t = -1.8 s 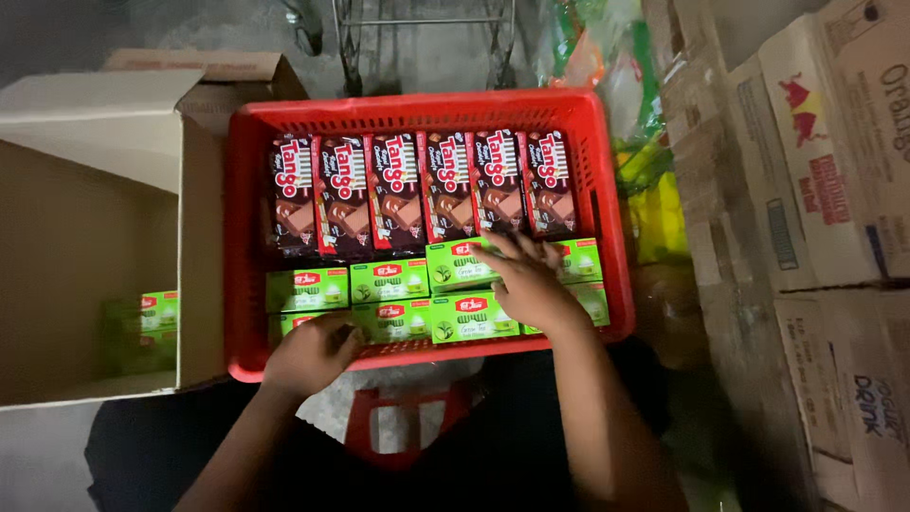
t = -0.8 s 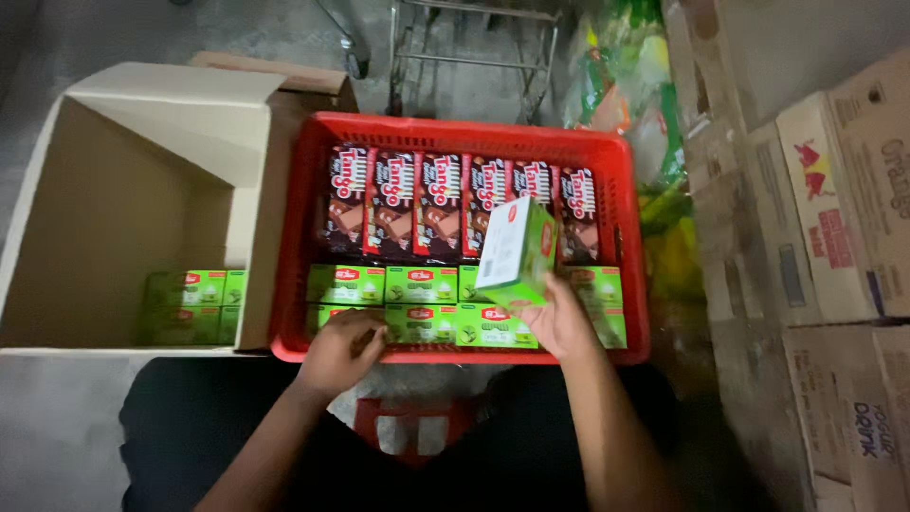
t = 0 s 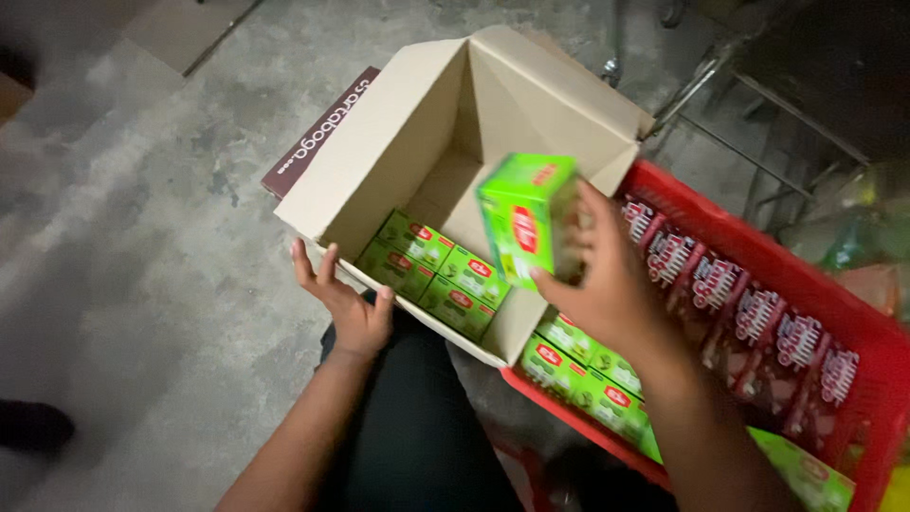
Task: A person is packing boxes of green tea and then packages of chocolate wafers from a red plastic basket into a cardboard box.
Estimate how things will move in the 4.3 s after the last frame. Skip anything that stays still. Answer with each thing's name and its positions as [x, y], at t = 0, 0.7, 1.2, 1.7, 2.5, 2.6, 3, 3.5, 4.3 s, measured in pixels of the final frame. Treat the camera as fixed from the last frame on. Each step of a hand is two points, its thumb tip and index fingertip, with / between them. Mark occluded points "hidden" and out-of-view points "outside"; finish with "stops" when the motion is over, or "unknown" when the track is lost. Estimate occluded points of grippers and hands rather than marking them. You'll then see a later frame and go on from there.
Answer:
green tea box: [526, 220] [475, 240] [483, 246] [476, 245] [503, 252] stops
green tea box: [677, 448] [677, 448] [677, 448] [677, 448] [677, 448] [677, 448] [677, 448] [694, 424] [648, 377]
left hand: [393, 288]/[334, 247] [394, 290]/[343, 252] [398, 295]/[344, 257] [393, 288]/[341, 250] [411, 306]/[360, 288] [450, 343]/[426, 326] [600, 408]/[600, 397] [614, 430]/[597, 408] [399, 290]/[368, 254]
right hand: [534, 281]/[580, 187] [493, 250]/[493, 230] [498, 238]/[480, 211] [490, 234]/[465, 213] [752, 493]/[736, 478] outside outside/[782, 503] [716, 471]/[731, 427] [669, 437]/[712, 409]

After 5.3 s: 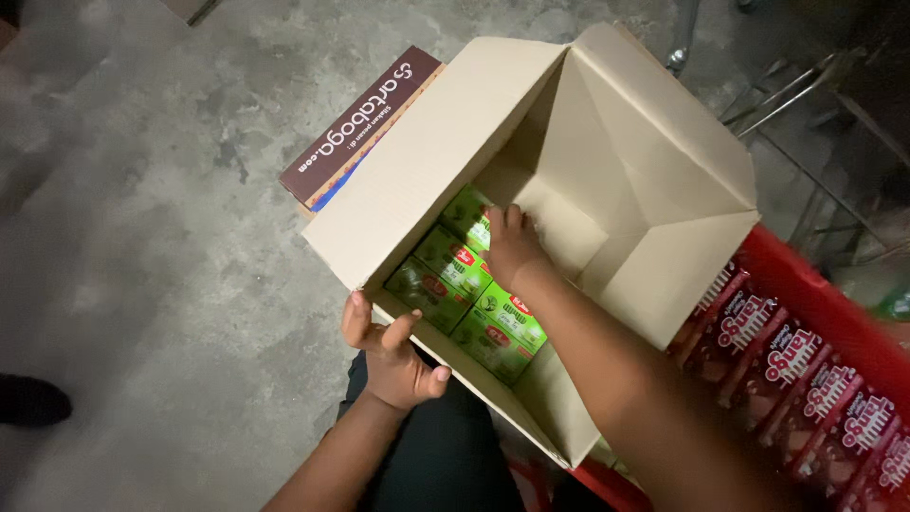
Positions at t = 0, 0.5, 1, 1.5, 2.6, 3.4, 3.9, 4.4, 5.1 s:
green tea box: [473, 218] [470, 233] [486, 234] stops
green tea box: outside outside outside outside outside outside outside [773, 482] [552, 210]
left hand: [455, 374]/[420, 316] [455, 380]/[421, 322] [450, 367]/[413, 314] [423, 355]/[393, 304] outside outside [601, 497]/[599, 491] [452, 378]/[424, 312] [451, 381]/[417, 330]
right hand: [484, 254]/[497, 222] [498, 286]/[477, 247] [482, 287]/[458, 250] outside outside outside outside outside/[852, 511] [570, 230]/[574, 189]

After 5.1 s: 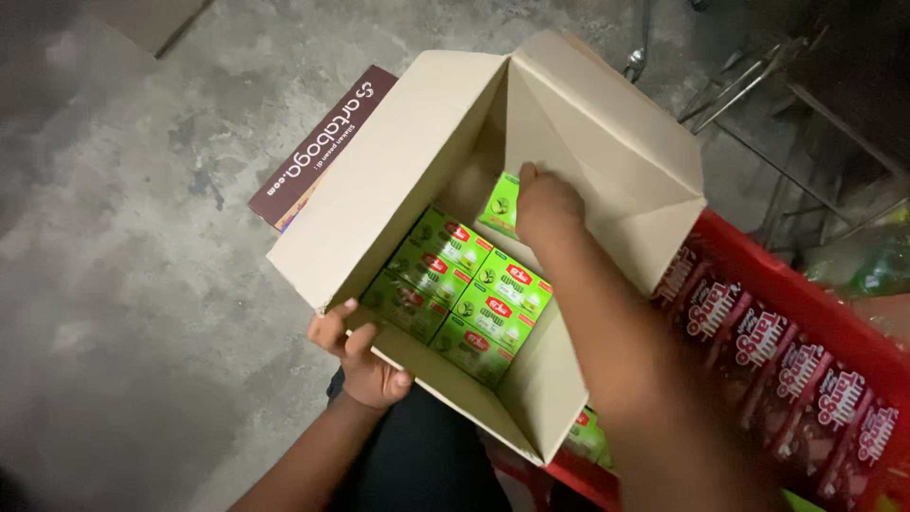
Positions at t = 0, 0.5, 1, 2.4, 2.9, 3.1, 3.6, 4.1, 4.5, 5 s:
green tea box: [509, 208] [517, 243] [509, 244] hidden hidden hidden [541, 256] stops
green tea box: outside outside outside outside outside outside outside [707, 389] [501, 199] [471, 204]
right hand: [528, 226]/[529, 185] [533, 257]/[528, 224] [527, 258]/[502, 230] outside outside outside outside [724, 476]/[843, 410] [523, 262]/[535, 169] [477, 233]/[479, 183]

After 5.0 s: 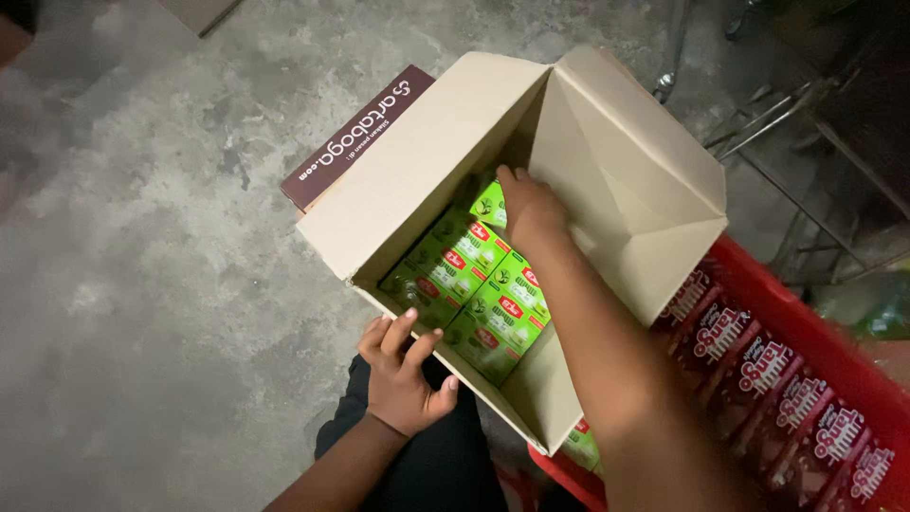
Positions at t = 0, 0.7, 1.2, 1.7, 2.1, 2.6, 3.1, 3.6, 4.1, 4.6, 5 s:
left hand: [457, 378]/[442, 337] [458, 380]/[442, 341] [460, 383]/[444, 343] [460, 378]/[445, 342] [457, 373]/[439, 328] [458, 403]/[425, 335] outside/[597, 500] outside/[675, 484] outside/[686, 499] outside/[673, 504] outside/[669, 509]
right hand: [498, 230]/[505, 183] [495, 229]/[511, 179] [516, 256]/[487, 213] [545, 270]/[510, 221] [594, 251]/[576, 229] outside outside outside outside outside outside

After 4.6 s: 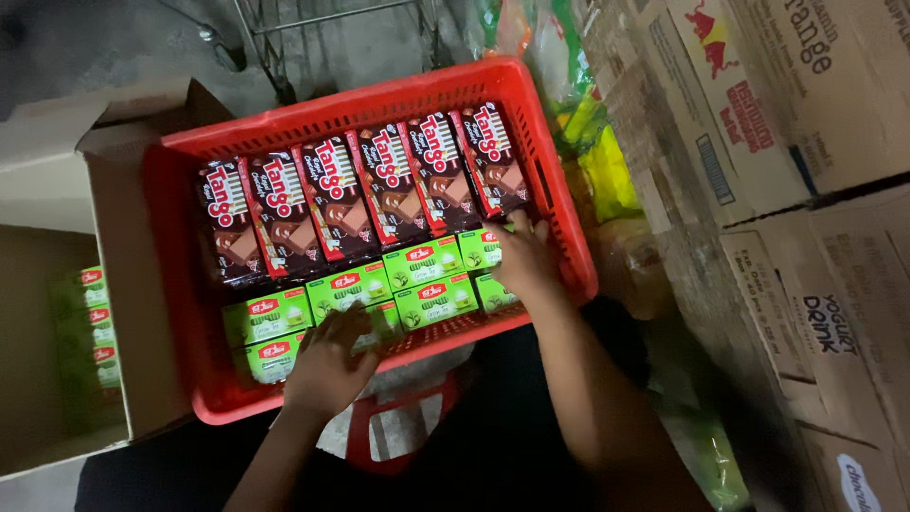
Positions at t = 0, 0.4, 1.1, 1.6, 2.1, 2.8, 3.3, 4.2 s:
green tea box: [488, 246] [491, 246] [425, 295] [36, 322] [30, 257] [111, 247] [173, 235] [137, 244]
left hand: [375, 352]/[368, 327] [376, 347]/[369, 332] [280, 431]/[295, 417] outside [8, 484]/outside [13, 485]/outside stops
right hand: [500, 269]/[486, 228] [508, 270]/[498, 226] [450, 295]/[449, 267] [104, 345]/[57, 246] [86, 248]/[37, 229] [153, 257]/[107, 235] [218, 261]/[190, 247] [39, 264]/[20, 263]

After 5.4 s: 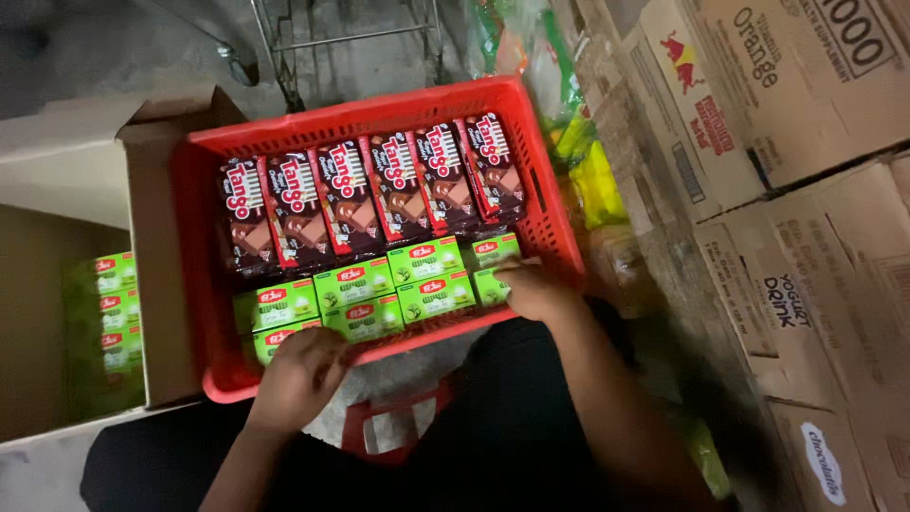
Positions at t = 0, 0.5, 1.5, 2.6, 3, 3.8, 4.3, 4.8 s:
green tea box: [495, 286] [493, 268] [326, 292] [78, 260] [93, 232] [108, 244] [115, 241] [115, 241]
left hand: [339, 355]/[339, 352] [356, 338]/[350, 327] [95, 453]/[75, 452] [51, 447]/outside [52, 448]/outside [54, 448]/outside [42, 446]/outside [72, 435]/outside
right hand: [515, 291]/[495, 280] [509, 274]/[480, 246] [344, 310]/[355, 269] [92, 253]/[44, 242] [112, 256]/[80, 227] [139, 275]/[93, 272] [143, 285]/[99, 292] [44, 287]/[24, 286]

